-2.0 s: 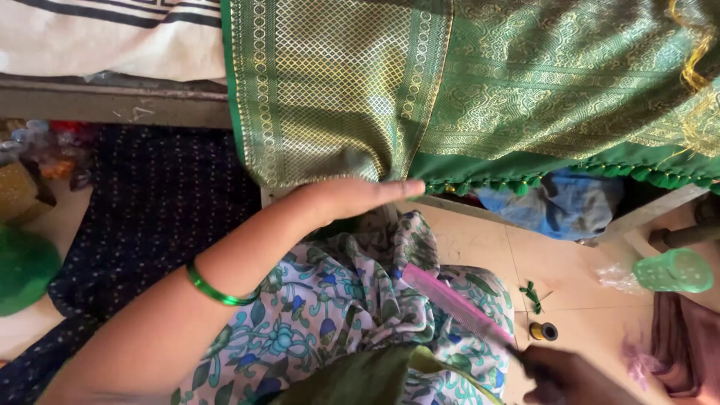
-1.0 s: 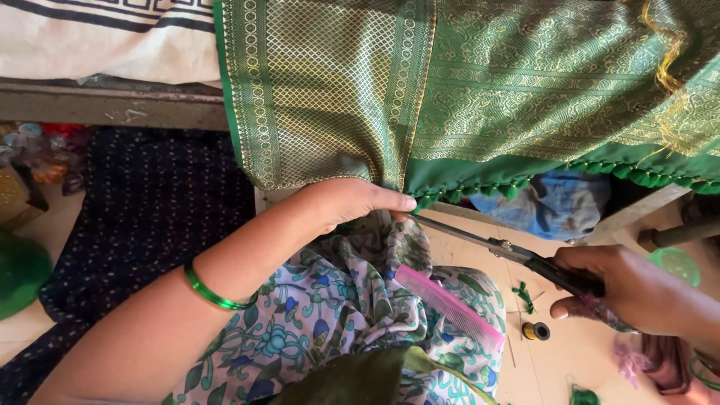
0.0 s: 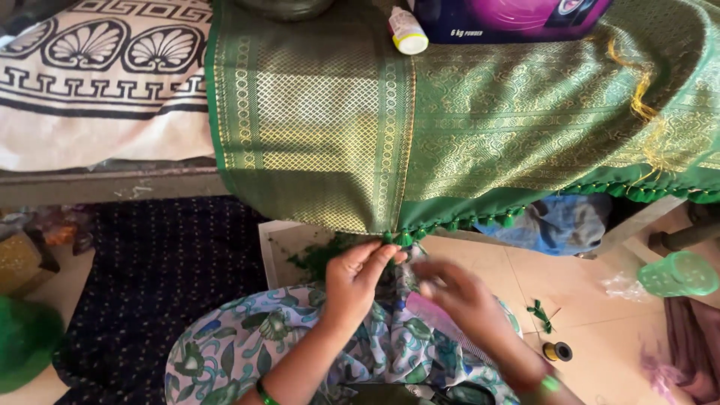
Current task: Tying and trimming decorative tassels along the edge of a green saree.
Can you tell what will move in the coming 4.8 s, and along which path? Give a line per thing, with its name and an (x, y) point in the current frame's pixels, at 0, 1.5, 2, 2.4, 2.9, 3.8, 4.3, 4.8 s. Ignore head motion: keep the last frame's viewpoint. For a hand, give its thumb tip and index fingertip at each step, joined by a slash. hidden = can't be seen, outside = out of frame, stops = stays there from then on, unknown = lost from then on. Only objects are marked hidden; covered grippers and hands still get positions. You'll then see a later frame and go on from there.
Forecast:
green saree with gold border: (444, 141) (456, 158) (458, 158) (436, 146) (447, 149) (435, 153) stops
left hand: (391, 252)/(397, 247) (385, 260)/(396, 249) (397, 262)/(409, 279) (382, 261)/(386, 254) (396, 244)/(395, 248) (396, 247)/(406, 249) (392, 246)/(396, 244) (393, 243)/(393, 241)
right hand: (426, 290)/(416, 268) (417, 288)/(434, 279) (406, 298)/(388, 308) (392, 232)/(382, 229) (403, 259)/(402, 251) (431, 266)/(424, 270) (669, 193)/(646, 189) (653, 213)/(647, 206)

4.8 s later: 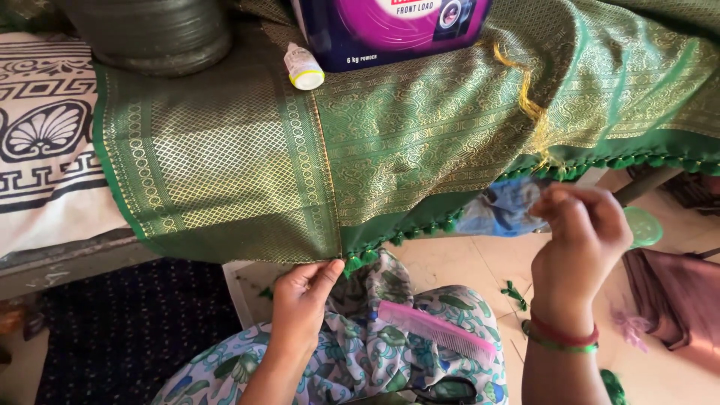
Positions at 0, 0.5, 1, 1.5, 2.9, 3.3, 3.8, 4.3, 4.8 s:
green saree with gold border: (363, 163) (372, 158) (383, 152) (373, 156) (349, 151) (349, 155) (363, 156) stops
bundle of gold threads: (529, 104) (481, 113) stops
gold tying thread: (544, 178) hidden hidden hidden (334, 319) hidden hidden hidden hidden
left hand: (338, 266)/(340, 262) (347, 268)/(357, 266) (335, 267)/(343, 272) (339, 284)/(349, 291) (313, 271)/(322, 281) (320, 278)/(330, 287) (329, 280)/(337, 284) (327, 285)/(333, 285) (308, 276)/(306, 263)
right hand: (568, 199)/(561, 193) (376, 303)/(384, 301) (551, 383)/(545, 366) (342, 350)/(330, 320) (352, 338)/(343, 328) (382, 289)/(383, 281) (348, 338)/(339, 324) (311, 273)/(295, 272) (295, 264)/(282, 262)

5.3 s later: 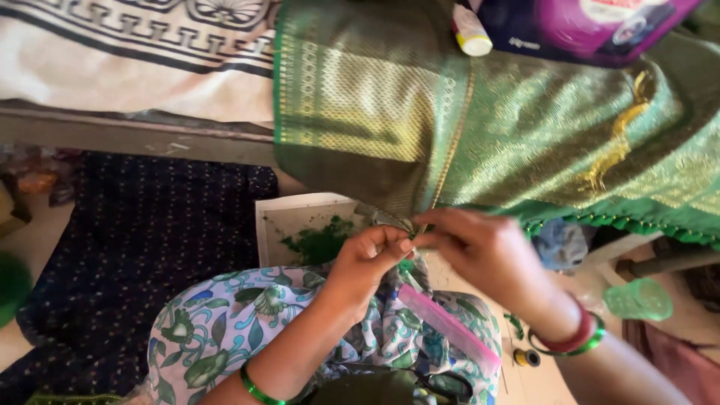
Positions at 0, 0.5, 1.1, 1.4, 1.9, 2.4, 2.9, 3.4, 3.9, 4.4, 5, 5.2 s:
green saree with gold border: (489, 137) (490, 135) (507, 143) (492, 138) (493, 143) (490, 137) (487, 138) (494, 137) (486, 141) stops
gold tying thread: (421, 231) (420, 252) (426, 238) (429, 231) (430, 241) hidden hidden hidden (421, 233) (415, 231) (412, 230) (428, 242)
left hand: (406, 244)/(409, 245) (402, 248)/(403, 240) (411, 247)/(408, 244) (409, 240)/(411, 243) (425, 247)/(421, 241) (415, 244)/(416, 240) (405, 242)/(401, 236) (412, 232)/(405, 228) (418, 239)/(411, 232) (400, 220)/(402, 242) (407, 237)/(403, 237) (429, 249)/(424, 246)
right hand: (424, 234)/(426, 220) (452, 263)/(437, 253) (419, 227)/(411, 223) (454, 227)/(457, 219) (436, 245)/(433, 235) (432, 252)/(441, 236) (450, 245)/(432, 224) (434, 222)/(415, 201) (431, 232)/(427, 234) (426, 234)/(422, 235) (423, 236)/(422, 232) (427, 235)/(430, 230)

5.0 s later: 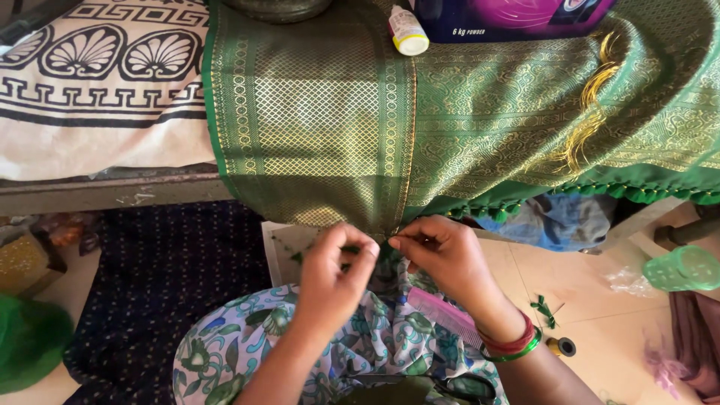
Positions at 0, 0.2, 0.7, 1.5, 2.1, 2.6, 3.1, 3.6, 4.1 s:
green saree with gold border: (446, 135) (445, 139) (438, 136) (442, 134) (443, 143) (444, 143) (445, 141) (436, 141) (430, 142)
gold tying thread: (384, 241) (399, 252) hidden hidden hidden (394, 250) (385, 253) hidden hidden
left hand: (376, 249)/(373, 249) (397, 260)/(392, 257) (398, 261)/(399, 254) (390, 259)/(389, 262) (400, 272)/(395, 262) (372, 256)/(387, 225) (370, 247)/(365, 249) (373, 261)/(370, 262) (379, 270)/(378, 267)
right hand: (397, 244)/(397, 240) (401, 244)/(404, 238) (420, 256)/(408, 242) (410, 253)/(405, 240) (412, 247)/(418, 244) (413, 259)/(409, 249) (420, 261)/(399, 251) (415, 264)/(402, 250) (394, 267)/(384, 253)

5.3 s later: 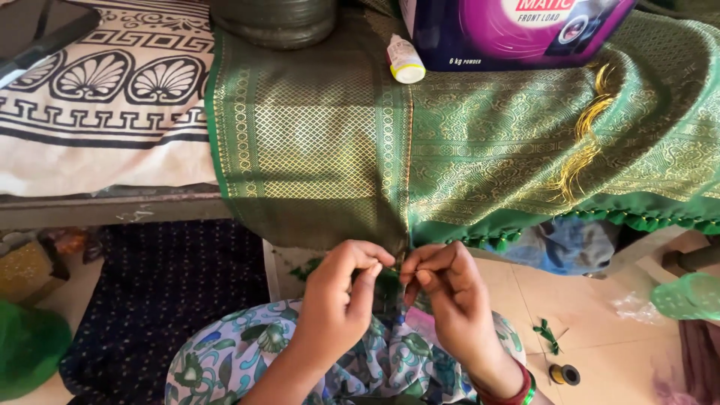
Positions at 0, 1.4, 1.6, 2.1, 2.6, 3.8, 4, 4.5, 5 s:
green saree with gold border: (442, 158) (414, 168) (415, 152) (423, 147) (422, 148) (425, 147) (422, 147) (429, 148) (432, 147)
black-handled scissors: hidden outside outside (443, 349) (451, 331) (450, 324) (463, 328) (481, 298) (437, 268)
gold tying thread: (395, 268) hidden (364, 255) (360, 264) (356, 267) (361, 253) hidden hidden hidden
left hand: (375, 265)/(372, 265) (351, 252)/(348, 256) (357, 263)/(355, 269) (348, 274)/(341, 279) (342, 276)/(338, 281) (353, 256)/(349, 262) (343, 246)/(327, 221) (366, 255)/(375, 250) (361, 260)/(371, 258)
right hand: (422, 272)/(424, 270) outside outside outside outside/(483, 395) (476, 390)/(482, 379) (487, 392)/(496, 383) (507, 365)/(528, 341) (464, 329)/(488, 285)

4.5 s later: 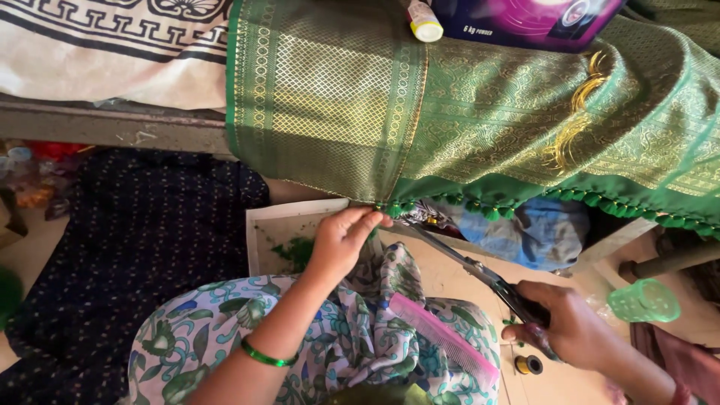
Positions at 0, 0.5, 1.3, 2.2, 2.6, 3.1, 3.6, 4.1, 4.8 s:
green saree with gold border: (450, 121) (453, 121) (458, 123) (456, 132) (454, 131) (448, 127) (455, 129) (456, 137) (442, 147)
black-handled scissors: (480, 271) (448, 235) (437, 238) (405, 384) stops
tuft of green thread: hidden hidden hidden (355, 250) (403, 246) (495, 283) (502, 287) (488, 327) (468, 379)
left hand: (379, 218)/(386, 216) (373, 223)/(382, 223) (376, 225)/(382, 225) (337, 226)/(350, 225) (371, 214)/(369, 198) (414, 213)/(420, 217) (359, 179)/(386, 184) (391, 198)/(396, 187) (404, 216)/(403, 202)
right hand: (500, 332)/(520, 313) (467, 294)/(492, 256) (459, 292)/(486, 273) (365, 290)/(361, 270) (415, 257)/(417, 248) (521, 295)/(522, 293) (537, 281)/(542, 281) (464, 372)/(461, 361) outside

